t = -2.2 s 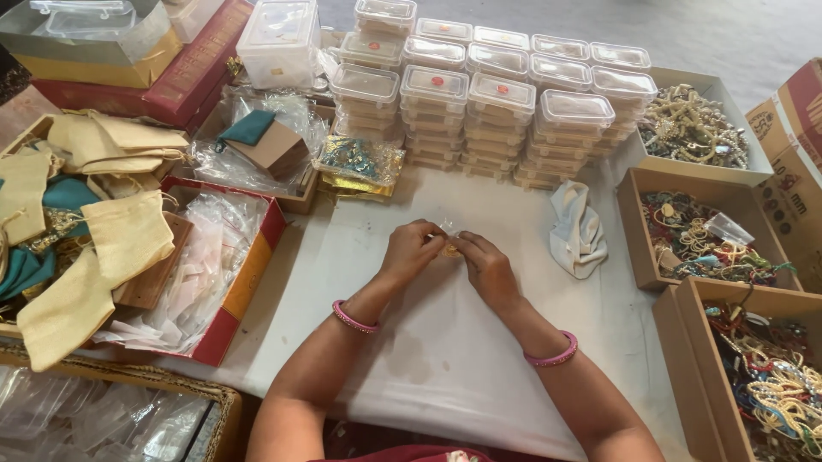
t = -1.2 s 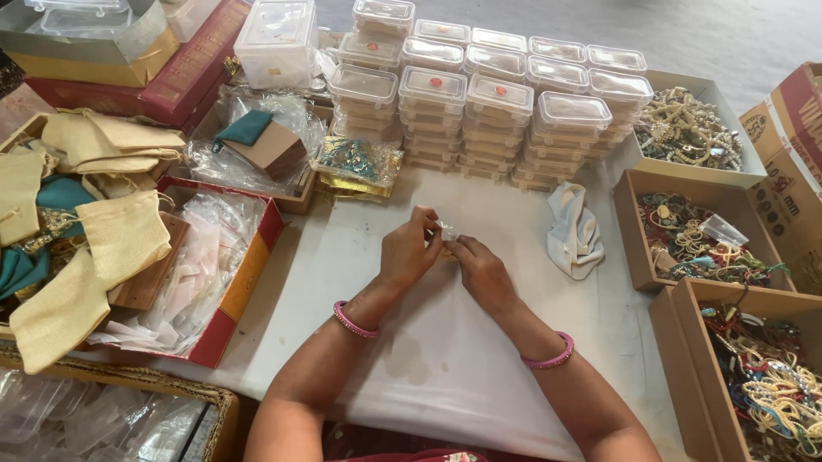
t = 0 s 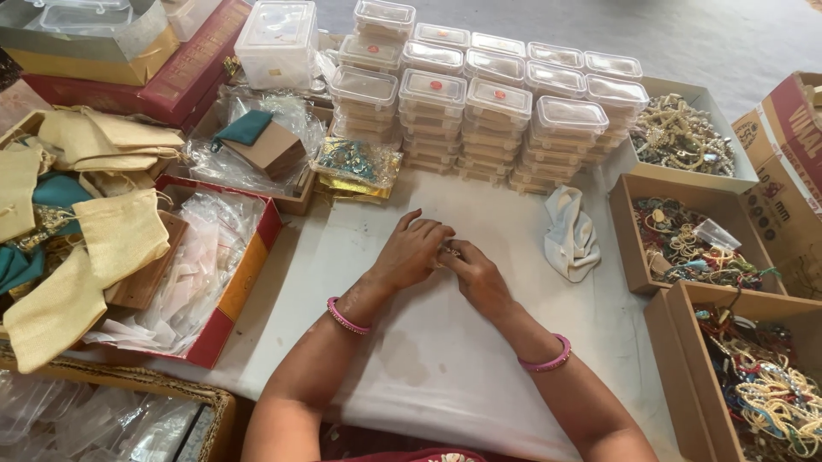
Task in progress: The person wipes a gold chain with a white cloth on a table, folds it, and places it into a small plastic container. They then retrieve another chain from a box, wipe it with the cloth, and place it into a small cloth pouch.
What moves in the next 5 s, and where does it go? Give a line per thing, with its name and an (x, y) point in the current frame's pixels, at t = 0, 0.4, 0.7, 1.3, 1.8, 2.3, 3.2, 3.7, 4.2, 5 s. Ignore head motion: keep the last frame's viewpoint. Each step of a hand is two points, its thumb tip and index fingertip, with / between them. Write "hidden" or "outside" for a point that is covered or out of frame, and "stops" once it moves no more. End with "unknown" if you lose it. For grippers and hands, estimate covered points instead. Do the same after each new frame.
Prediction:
gold bead chain: (446, 253) (459, 236) (445, 245) (444, 244) hidden hidden (453, 252) (458, 238) (465, 238) (458, 242)
small clear plastic bag: (450, 250) (441, 241) (441, 248) (443, 249) (448, 261) (445, 250) (455, 239) (459, 233) (466, 238) (458, 240)
left hand: (439, 261)/(453, 231) (453, 259)/(448, 227) (458, 263)/(452, 233) (444, 254)/(452, 232) (448, 262)/(460, 212) (445, 264)/(449, 202) (450, 240)/(451, 219) (452, 247)/(447, 212) (447, 255)/(444, 206) (437, 232)/(434, 205)
right hand: (459, 264)/(439, 255) (473, 241)/(474, 227) (459, 254)/(448, 243) (450, 266)/(441, 254) (453, 275)/(442, 243) (450, 268)/(452, 232) (460, 245)/(459, 232) (459, 248)/(473, 221) (462, 243)/(468, 236) (456, 246)/(460, 227)

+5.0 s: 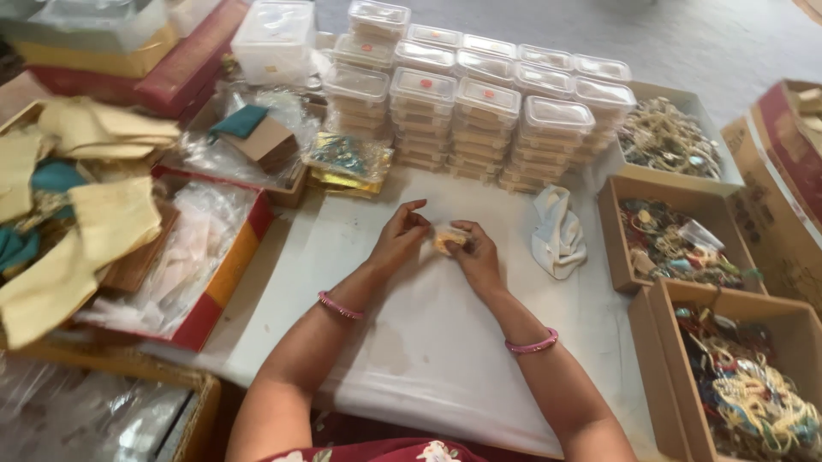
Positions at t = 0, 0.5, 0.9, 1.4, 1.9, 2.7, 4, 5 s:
gold bead chain: (448, 240) (460, 240) (454, 247) (463, 239) (473, 227) (447, 250) hidden hidden
small clear plastic bag: (448, 237) (461, 234) (454, 242) (466, 235) (478, 230) (454, 254) hidden hidden
beige cloth pouch: (116, 218) (116, 218) (132, 218) (239, 108) (409, 211) (414, 214) (445, 223) (438, 223)
left hand: (428, 229)/(426, 203) (312, 144)/(311, 131) (111, 201)/(78, 186) (275, 140)/(268, 130) (430, 244)/(423, 238) (435, 245)/(437, 235) (434, 259)/(447, 235) (439, 259)/(450, 245)
right hand: (446, 243)/(451, 225) (457, 238)/(467, 220) (448, 249)/(459, 228) (462, 237)/(475, 218) (477, 235)/(487, 236) (464, 259)/(467, 252) (452, 263)/(450, 254) (439, 272)/(444, 265)

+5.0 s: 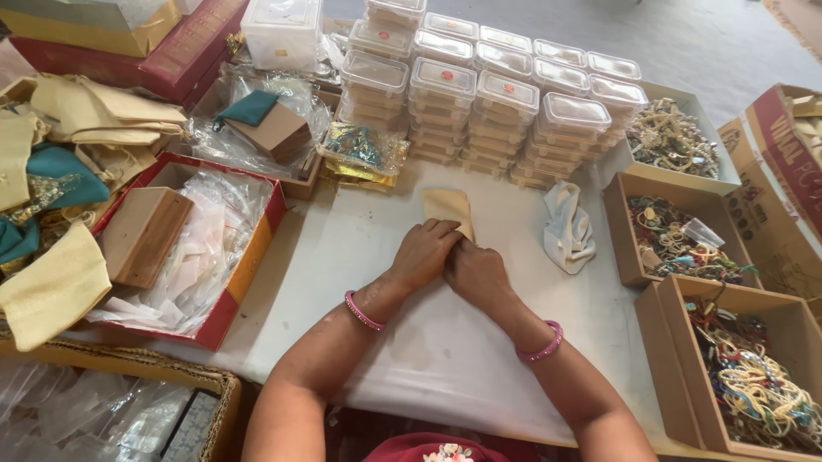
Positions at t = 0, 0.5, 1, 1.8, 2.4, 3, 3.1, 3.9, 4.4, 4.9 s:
beige cloth pouch: (448, 213) (446, 208) (444, 226) (467, 227) (470, 216) (472, 226) (471, 227) (468, 230) (459, 252) (452, 246)
left hand: (447, 249)/(459, 235) (438, 231)/(444, 218) (432, 217)/(428, 202) (429, 239)/(434, 230) (451, 237)/(455, 235) (454, 256)/(456, 248) (450, 259)/(456, 250) (448, 265)/(459, 255) (444, 239)/(454, 224) (437, 231)/(445, 221)
right hand: (447, 262)/(451, 254) (453, 240)/(452, 229) (458, 235)/(453, 212) (495, 258)/(492, 246) (477, 258)/(466, 251) (487, 248)/(489, 226) (486, 242)/(489, 224) (482, 276)/(466, 234) (477, 249)/(475, 236) (464, 250)/(475, 218)

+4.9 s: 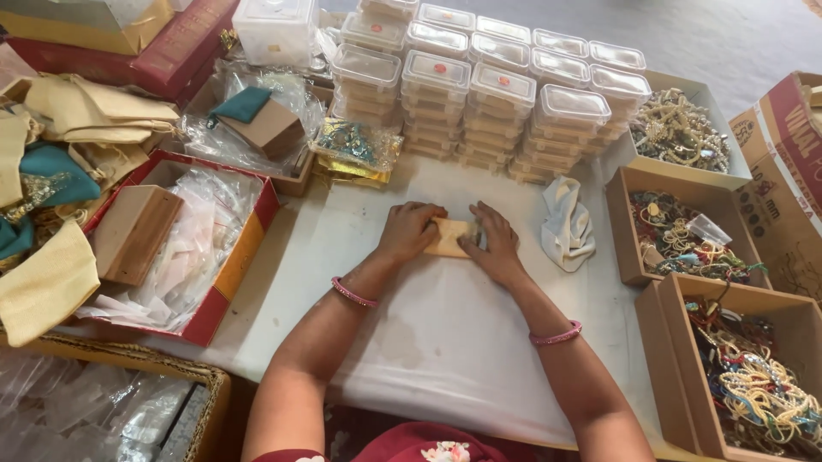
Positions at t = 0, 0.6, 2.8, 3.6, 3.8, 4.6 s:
beige cloth pouch: (450, 237) (456, 239) hidden (496, 199) (498, 206) (490, 214)
left hand: (433, 222)/(441, 212) (450, 226)/(448, 211) (34, 441)/(27, 435) (76, 427)/(68, 417) (68, 406)/(43, 392) (3, 184)/outside

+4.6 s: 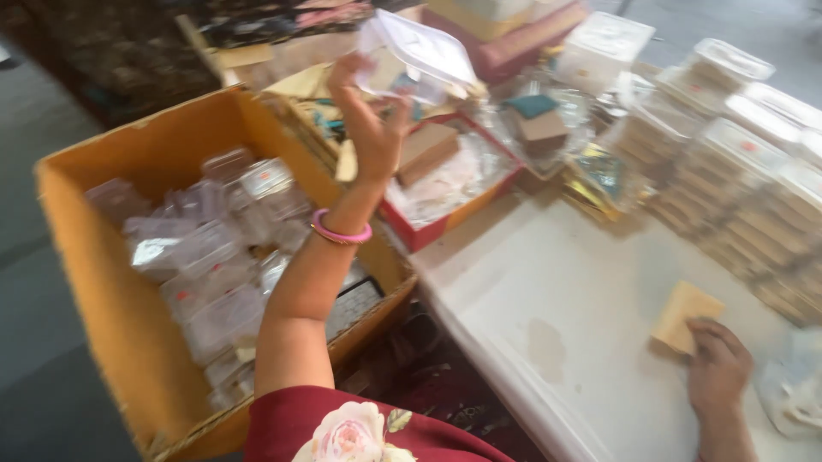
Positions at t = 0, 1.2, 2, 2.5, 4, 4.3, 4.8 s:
beige cloth pouch: (686, 318) (657, 291) (662, 299) (656, 298) (661, 305) stops
small clear lidded plastic container: (414, 60) (671, 283) (668, 294) (664, 296) stops
left hand: (410, 89)/(365, 54) (638, 315)/(648, 256) (635, 311)/(635, 299) (626, 313)/(649, 280) (638, 304)/(657, 282) (634, 306)/(657, 282) (636, 301)/(645, 287)
right hand: (698, 338)/(688, 332) (666, 318)/(665, 300) (656, 317)/(687, 303) (639, 321)/(671, 310) (647, 324)/(713, 300) (645, 324)/(712, 298) (649, 324)/(705, 297)

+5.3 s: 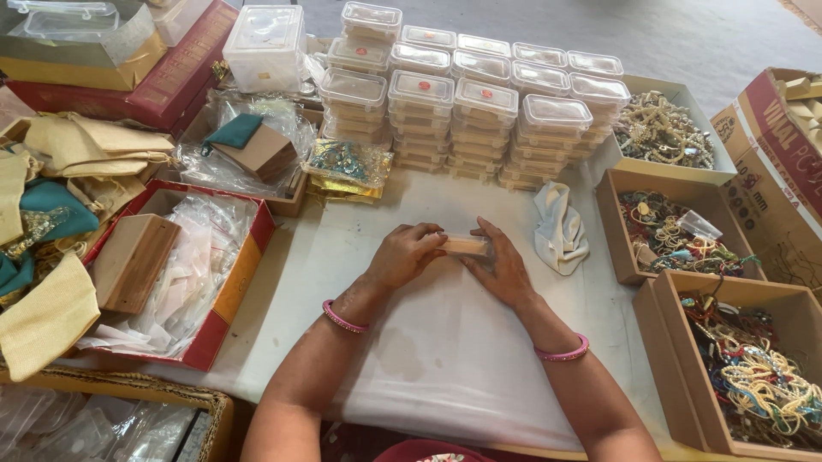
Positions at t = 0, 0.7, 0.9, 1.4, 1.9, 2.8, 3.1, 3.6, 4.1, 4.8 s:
beige cloth pouch: (461, 245) (461, 247) (457, 243) (446, 87) (365, 36) (371, 43) (371, 43) hidden hidden hidden
small clear lidded plastic container: (461, 244) (461, 245) (458, 242) (445, 85) (365, 30) (376, 44) stops
left hand: (444, 254)/(445, 238) (444, 256)/(450, 234) (446, 254)/(449, 213) (449, 249)/(446, 243) (454, 247)/(451, 241) (455, 247)/(451, 241) (452, 251)/(452, 247) (441, 251)/(439, 242) stops
right hand: (465, 261)/(482, 218) (466, 260)/(480, 219) (470, 254)/(475, 229) (472, 104)/(475, 70) (384, 49)/(382, 19) (422, 80)/(429, 48) (622, 165)/(642, 133) (770, 338)/(776, 305) (757, 303)/(752, 302) (715, 320)/(724, 317)

